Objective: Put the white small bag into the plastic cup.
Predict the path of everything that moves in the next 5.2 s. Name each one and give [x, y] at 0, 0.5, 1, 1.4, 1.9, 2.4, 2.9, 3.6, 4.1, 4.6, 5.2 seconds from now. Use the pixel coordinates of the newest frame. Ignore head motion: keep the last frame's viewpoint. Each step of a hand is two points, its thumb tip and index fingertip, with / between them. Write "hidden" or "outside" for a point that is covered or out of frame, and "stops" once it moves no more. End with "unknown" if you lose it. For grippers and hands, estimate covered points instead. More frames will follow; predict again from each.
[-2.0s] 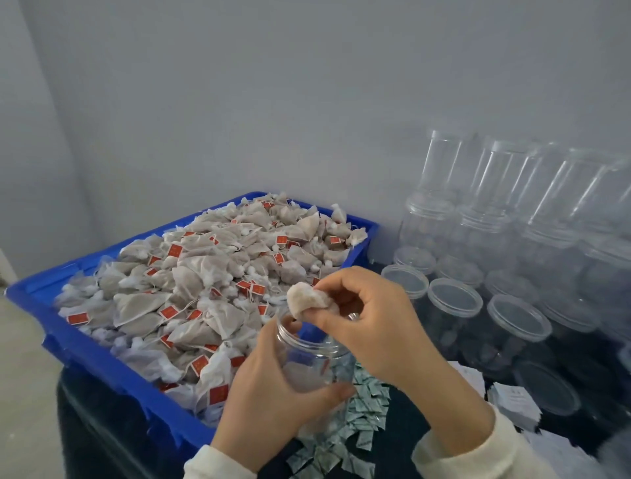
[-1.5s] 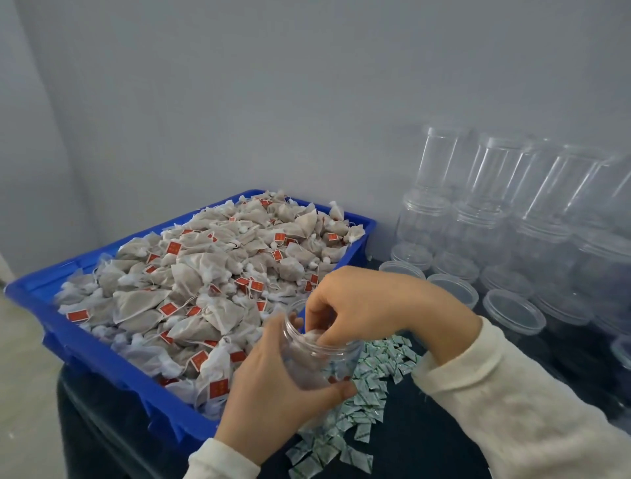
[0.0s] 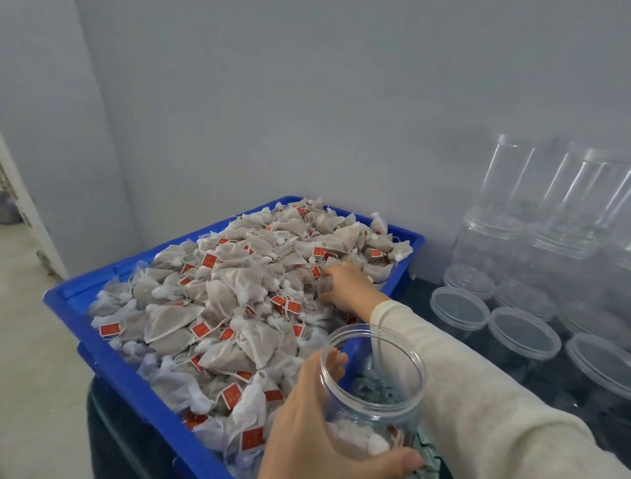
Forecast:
clear plastic jar: [371, 411] [371, 413] [375, 422] [374, 427] [378, 438] [384, 442] [374, 427] [372, 410] [370, 402] [373, 420] [372, 433]
white tea bag: hidden [329, 278] [386, 246] [391, 336] [360, 383] hidden hidden hidden hidden hidden hidden
white tea bag: hidden hidden hidden hidden hidden hidden hidden [333, 270] [333, 271] [367, 228] [371, 340]
left hand: [357, 404]/[345, 350] [397, 398]/[342, 325] outside/[357, 347] outside/[364, 356] outside/[368, 363] outside/[373, 359] outside/[351, 338] unknown
right hand: [319, 292]/[321, 273] [327, 282]/[329, 286] [380, 240]/[380, 215] [386, 337]/[371, 312] [345, 375]/[330, 379] [361, 403]/[358, 414] [324, 271]/[316, 276] [330, 276]/[338, 259] [332, 270]/[336, 271] [359, 228]/[367, 222] [358, 348]/[370, 332]

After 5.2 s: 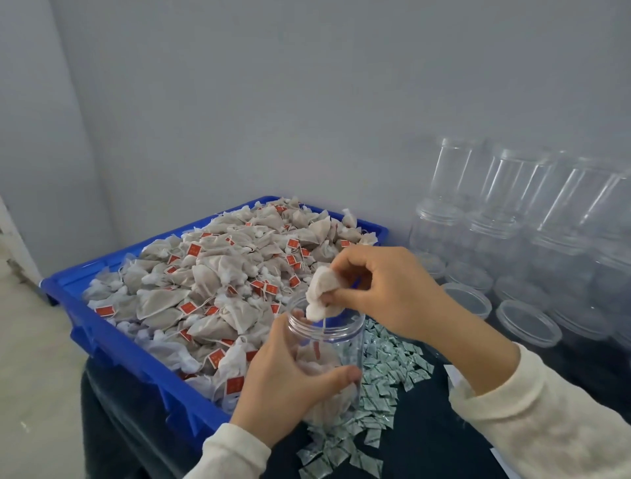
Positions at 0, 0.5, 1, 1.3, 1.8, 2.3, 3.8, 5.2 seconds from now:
clear plastic jar: [326, 360] [331, 371] [338, 369] [333, 369] [330, 353] [329, 353] [326, 362] [330, 371]
white tea bag: [324, 292] [321, 363] [335, 378] hidden hidden hidden hidden hidden
white tea bag: hidden hidden hidden hidden hidden [287, 321] [334, 294] [327, 368]
left hand: [370, 381]/[322, 320] [376, 392]/[331, 327] [376, 412]/[331, 315] [376, 401]/[334, 320] [373, 394]/[322, 302] [370, 395]/[323, 299] [367, 382]/[316, 318] [371, 398]/[328, 335]
right hand: [315, 299]/[323, 285] [316, 356]/[314, 350] [340, 384]/[341, 377] [328, 348]/[327, 359] [295, 301]/[291, 290] [285, 320]/[284, 315] [329, 296]/[332, 288] [300, 332]/[348, 378]

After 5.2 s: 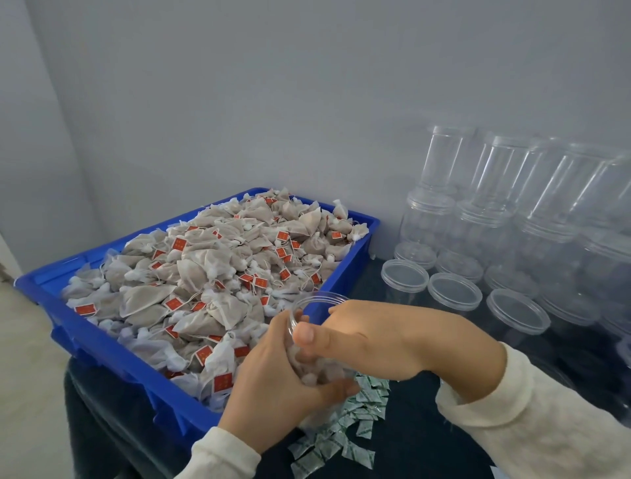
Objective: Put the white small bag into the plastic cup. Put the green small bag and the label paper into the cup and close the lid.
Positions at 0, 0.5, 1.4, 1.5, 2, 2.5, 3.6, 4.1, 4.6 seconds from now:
clear plastic jar: [319, 365] [330, 352] [393, 439] [393, 438] [389, 442] [421, 446] [470, 464] [461, 456] [458, 458]
small green sachet: hidden hidden hidden [378, 357] [388, 341] [447, 437] [460, 476] [450, 466] [448, 469]
white label paper: hidden hidden [470, 372] [470, 372] [470, 372] [470, 372] [470, 372] [452, 366] [453, 352]
left hand: [361, 392]/[318, 328] [373, 400]/[319, 313] outside/[386, 400] outside/[385, 401] outside/[377, 410] outside/[394, 393] outside/[463, 425] outside/[490, 442] outside/[470, 435]
right hand: [285, 328]/[338, 372] [421, 302]/[391, 317] [376, 365]/[371, 361] [376, 362]/[371, 357] [383, 345]/[384, 340] [447, 452]/[450, 445] [489, 373]/[487, 373] [445, 366]/[453, 365] [449, 349]/[451, 356]

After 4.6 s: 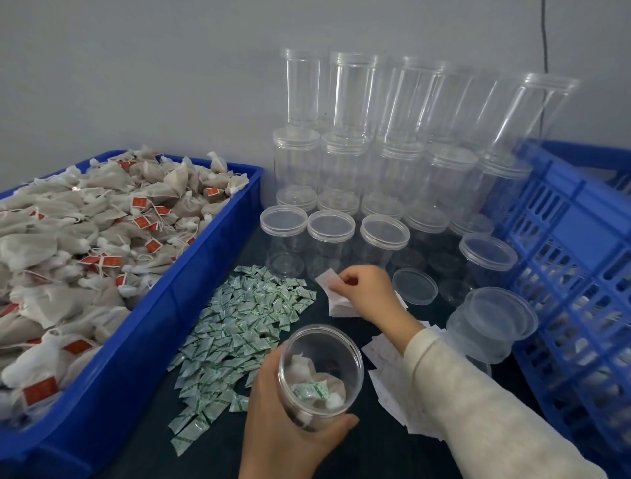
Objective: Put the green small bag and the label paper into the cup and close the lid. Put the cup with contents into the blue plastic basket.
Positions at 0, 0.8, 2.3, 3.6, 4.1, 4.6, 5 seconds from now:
clear plastic jar: [319, 378] [313, 382] [311, 384] outside hidden hidden hidden
white label paper: [331, 283] [321, 363] [311, 377] hidden hidden hidden hidden
left hand: [358, 437]/[323, 356] [354, 440]/[305, 354] [360, 432]/[287, 346] [352, 384]/[337, 341] [351, 391]/[339, 342] [353, 396]/[344, 346] [357, 388]/[345, 340]
right hand: [330, 281]/[334, 287] [308, 341]/[315, 349] [297, 413]/[274, 336] outside unknown

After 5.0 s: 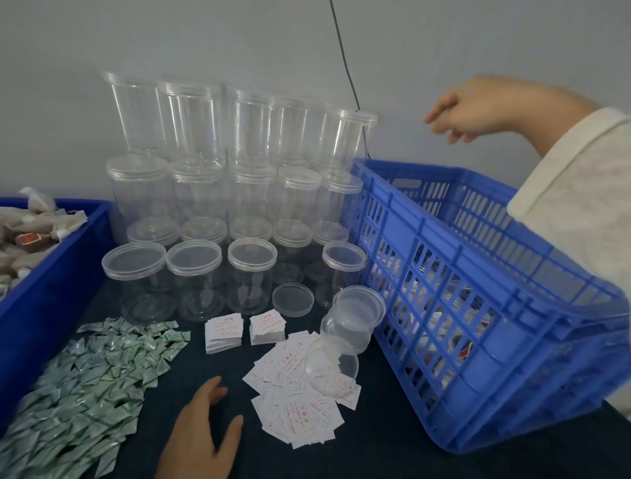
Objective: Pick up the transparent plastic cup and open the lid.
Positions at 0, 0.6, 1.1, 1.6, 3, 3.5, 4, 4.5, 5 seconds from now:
clear plastic jar: [250, 277] [250, 277] [249, 277] [219, 294] outside [176, 465] [185, 405] [212, 389] outside
clear plastic lid: [252, 254] [252, 254] [247, 251] [241, 270] outside [219, 442] [219, 387] [237, 372] [248, 404]
left hand: [241, 423]/[224, 376] [246, 411]/[227, 367] [247, 404]/[226, 362] [250, 395]/[192, 352] unknown
right hand: [429, 129]/[421, 130] [238, 239]/[272, 236] [228, 268]/[260, 247] [207, 305]/[244, 222] outside/[169, 471] unknown

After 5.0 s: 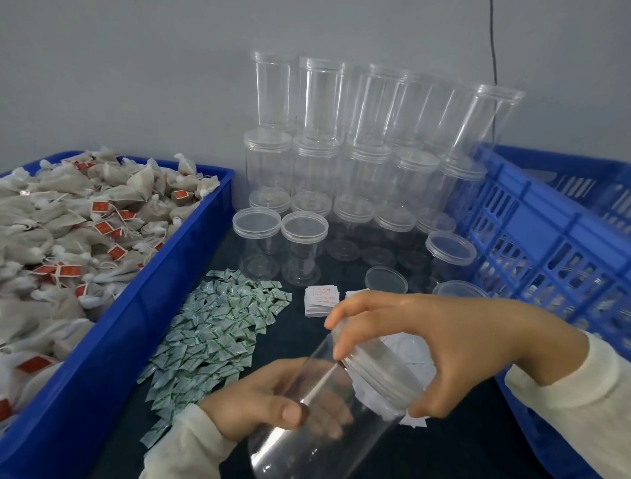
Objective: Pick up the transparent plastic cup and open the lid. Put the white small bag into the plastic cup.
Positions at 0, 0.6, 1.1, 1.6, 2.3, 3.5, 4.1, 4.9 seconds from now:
clear plastic jar: [323, 420] [323, 361] [301, 346] [295, 356] [203, 323] [226, 383] [239, 374] [237, 380]
clear plastic lid: [380, 367] [421, 228] [382, 275] [378, 273] [374, 282] stops
white tea bag: hidden hidden hidden hidden hidden [67, 257] [243, 349] [246, 401]
right hand: [399, 405]/[326, 343] [416, 252]/[427, 196] [361, 267]/[390, 276] [366, 277]/[394, 274] [206, 369]/[208, 271] [197, 442]/[237, 315] [207, 427]/[235, 309] [214, 438]/[246, 315]

